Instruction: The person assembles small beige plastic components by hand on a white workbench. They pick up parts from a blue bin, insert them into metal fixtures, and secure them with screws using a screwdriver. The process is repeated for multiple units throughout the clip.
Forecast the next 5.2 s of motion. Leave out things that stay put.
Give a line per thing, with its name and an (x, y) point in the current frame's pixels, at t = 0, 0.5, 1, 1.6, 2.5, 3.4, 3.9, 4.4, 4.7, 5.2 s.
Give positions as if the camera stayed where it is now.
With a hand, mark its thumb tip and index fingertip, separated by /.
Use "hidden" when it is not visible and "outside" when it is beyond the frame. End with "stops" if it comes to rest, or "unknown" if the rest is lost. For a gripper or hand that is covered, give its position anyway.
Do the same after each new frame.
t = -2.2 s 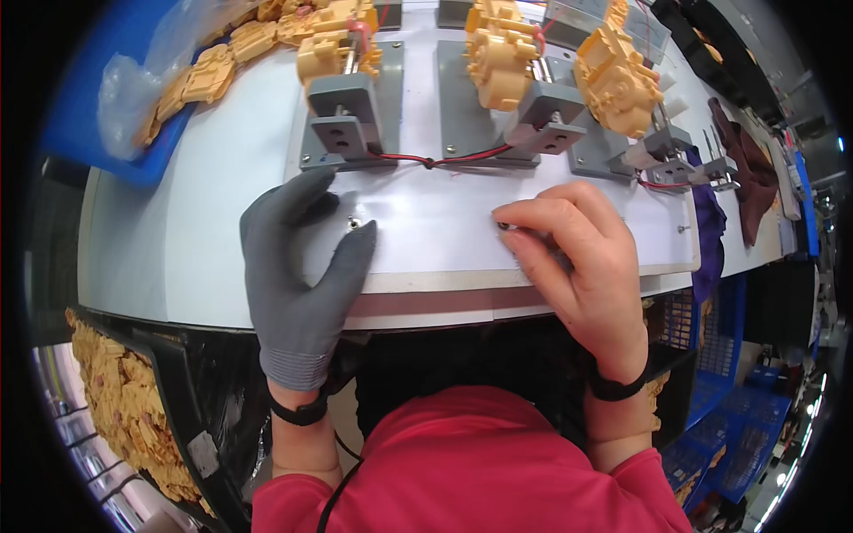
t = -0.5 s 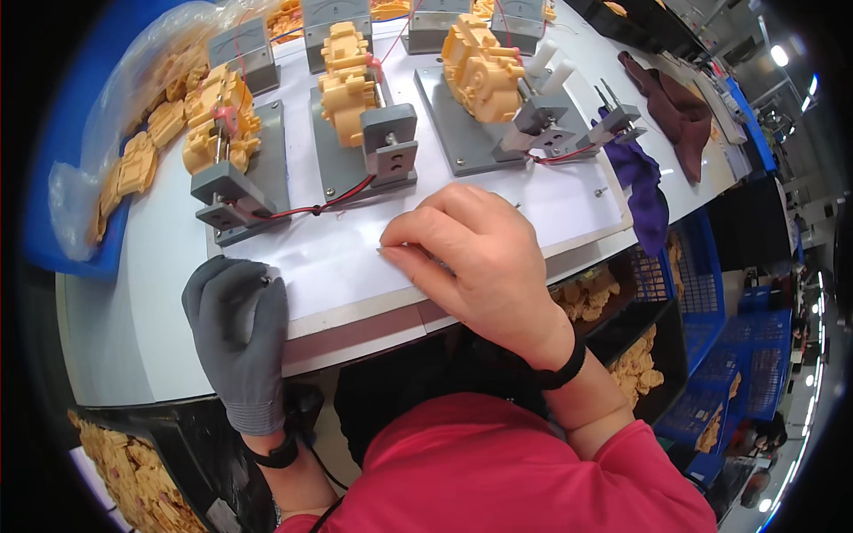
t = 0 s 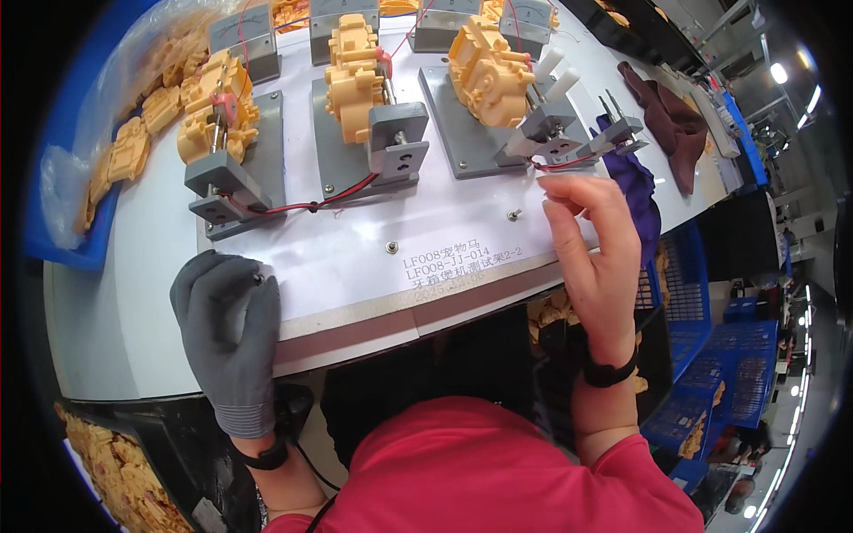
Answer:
left hand: (262, 296)/(247, 274) (266, 295)/(247, 275) (271, 293)/(253, 275) (275, 287)/(258, 269) (281, 296)/(257, 273) (269, 327)/(255, 309) (248, 304)/(215, 266) (238, 305)/(211, 272) (231, 313)/(216, 288) (320, 316)/(297, 294)
right hand: (544, 213)/(547, 186) (518, 222)/(522, 210) (526, 221)/(528, 208) (516, 224)/(520, 199) (413, 249)/(411, 233) (408, 281)/(402, 247) (387, 267)/(398, 242) (377, 274)/(389, 245) (385, 272)/(395, 246) (483, 266)/(474, 242)

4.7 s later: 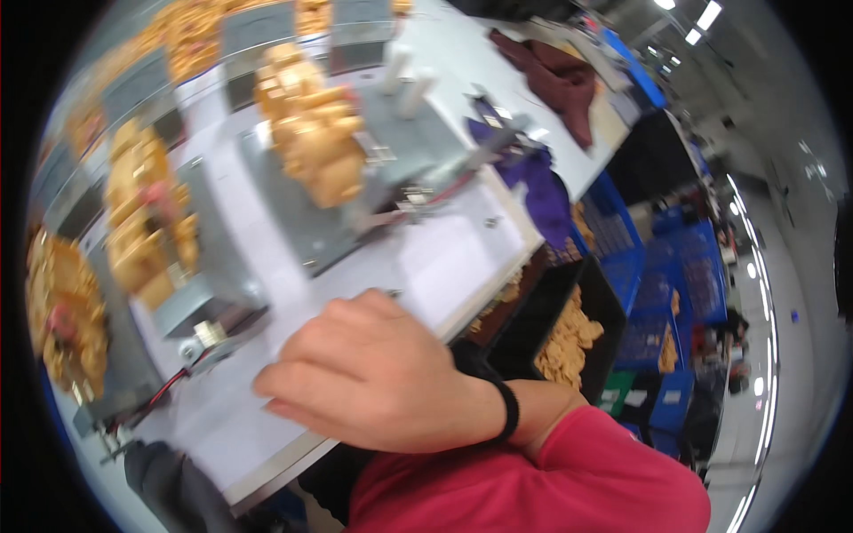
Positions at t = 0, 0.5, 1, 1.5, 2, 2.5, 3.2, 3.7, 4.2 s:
beige plastic gearbox: (67, 313) (67, 313) (67, 313) (67, 313) (67, 313) (67, 313) (67, 313) (96, 294) (86, 270)
left hand: (190, 471)/(166, 454) (259, 453)/(230, 452) (242, 441)/(224, 442) (234, 437)/(221, 436) (232, 439)/(217, 435) (231, 440)/(212, 437) (222, 453)/(195, 442) (58, 328)/(54, 257) (100, 273)/(69, 221)
right hand: (292, 404)/(287, 387) (387, 346)/(367, 330) (361, 310)/(357, 291) (359, 316)/(360, 288) (356, 346)/(344, 322) (290, 404)/(260, 376) (227, 440)/(165, 374) (181, 449)/(122, 377) (183, 460)/(131, 423)

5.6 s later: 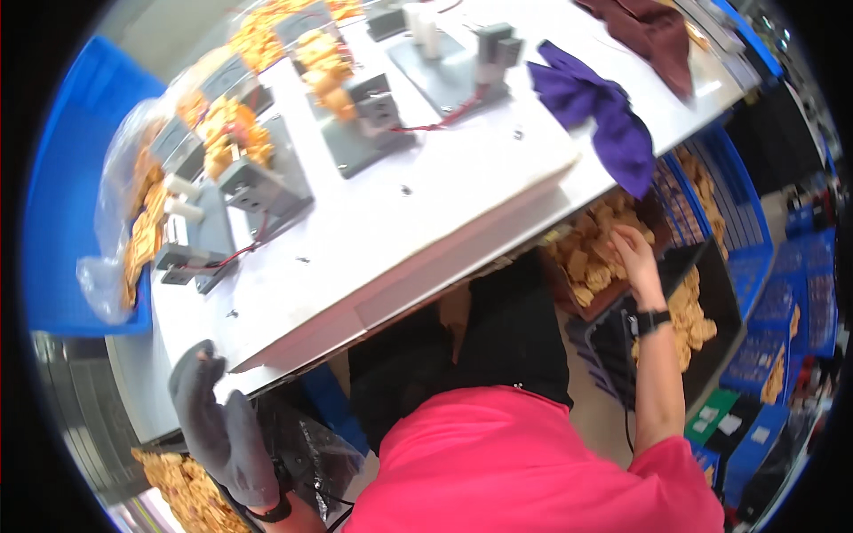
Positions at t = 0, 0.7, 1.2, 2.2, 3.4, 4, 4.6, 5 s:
left hand: (231, 399)/(197, 349) (283, 335)/(246, 306) (293, 335)/(261, 313) (289, 335)/(258, 311) (289, 346)/(262, 325) (290, 342)/(258, 316) stops
right hand: (614, 235)/(614, 229) (367, 254)/(355, 239) (401, 250)/(380, 234) (388, 258)/(360, 248) (367, 276)/(342, 254) (373, 274)/(350, 247) (369, 277)/(352, 245) (380, 264)/(358, 241)

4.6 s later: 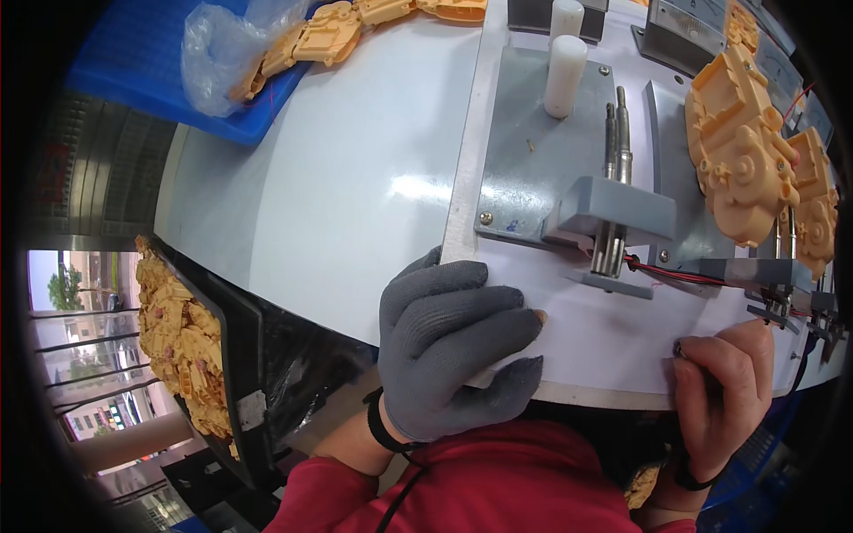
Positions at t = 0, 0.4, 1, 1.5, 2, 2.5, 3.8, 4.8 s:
beige plastic gearbox: (740, 147) (740, 147) (740, 147) (740, 147) (740, 147) (693, 93) hidden hidden
left hand: (523, 358)/(531, 322) (521, 354)/(530, 319) (511, 335)/(521, 304) (489, 316)/(498, 286) unknown
right hand: (663, 369)/(690, 344) (673, 360)/(694, 341) (677, 348)/(704, 336) (688, 335)/(721, 333) (701, 329)/(776, 287) (690, 341)/(739, 291) (724, 396)/(726, 391) (761, 362)/(764, 353)

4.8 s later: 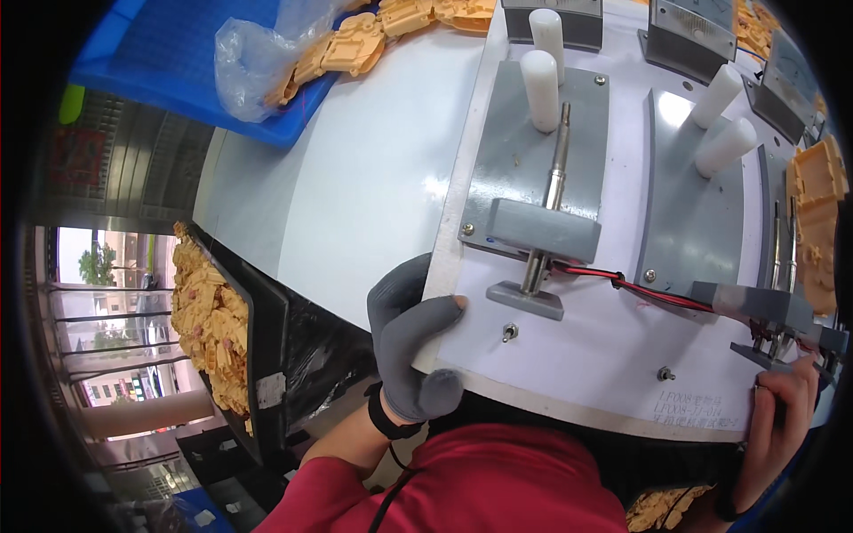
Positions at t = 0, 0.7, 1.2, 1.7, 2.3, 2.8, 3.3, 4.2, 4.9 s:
beige plastic gearbox: (817, 220) (817, 220) (817, 220) (817, 220) (817, 220) (817, 220) (822, 218) (172, 320) hidden
left hand: (460, 375)/(446, 302) (458, 373)/(448, 297) (456, 367)/(444, 295) (457, 366)/(443, 292) (450, 343)/(437, 270) (265, 396)/(136, 281) unknown
right hand: (769, 396)/(773, 387) (761, 399)/(770, 385) (754, 395)/(765, 385) (753, 393)/(766, 382) (802, 358)/(814, 351) (792, 390)/(812, 372) (790, 379)/(822, 345) (810, 307)/(823, 271) (803, 344)/(838, 308)

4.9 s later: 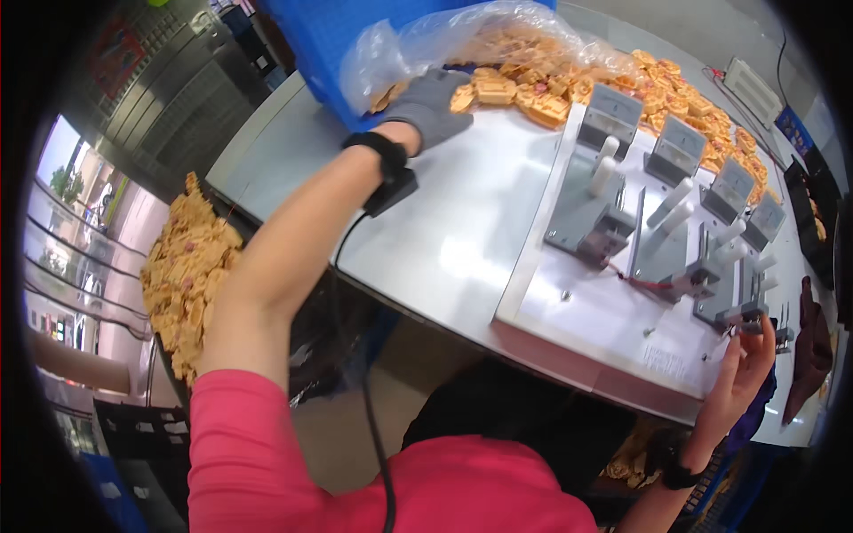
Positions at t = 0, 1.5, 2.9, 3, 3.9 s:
beige plastic gearbox: (456, 97) (427, 207) (531, 117) (548, 111) (619, 173)
left hand: (466, 112)/(460, 78) (374, 160)/(419, 169) (506, 102)/(505, 81) (538, 98)/(537, 74) (520, 107)/(507, 93)
right hand: (736, 344)/(763, 318) (604, 257)/(638, 212) (579, 286)/(595, 250) (580, 287)/(598, 251) (586, 288)/(615, 259)

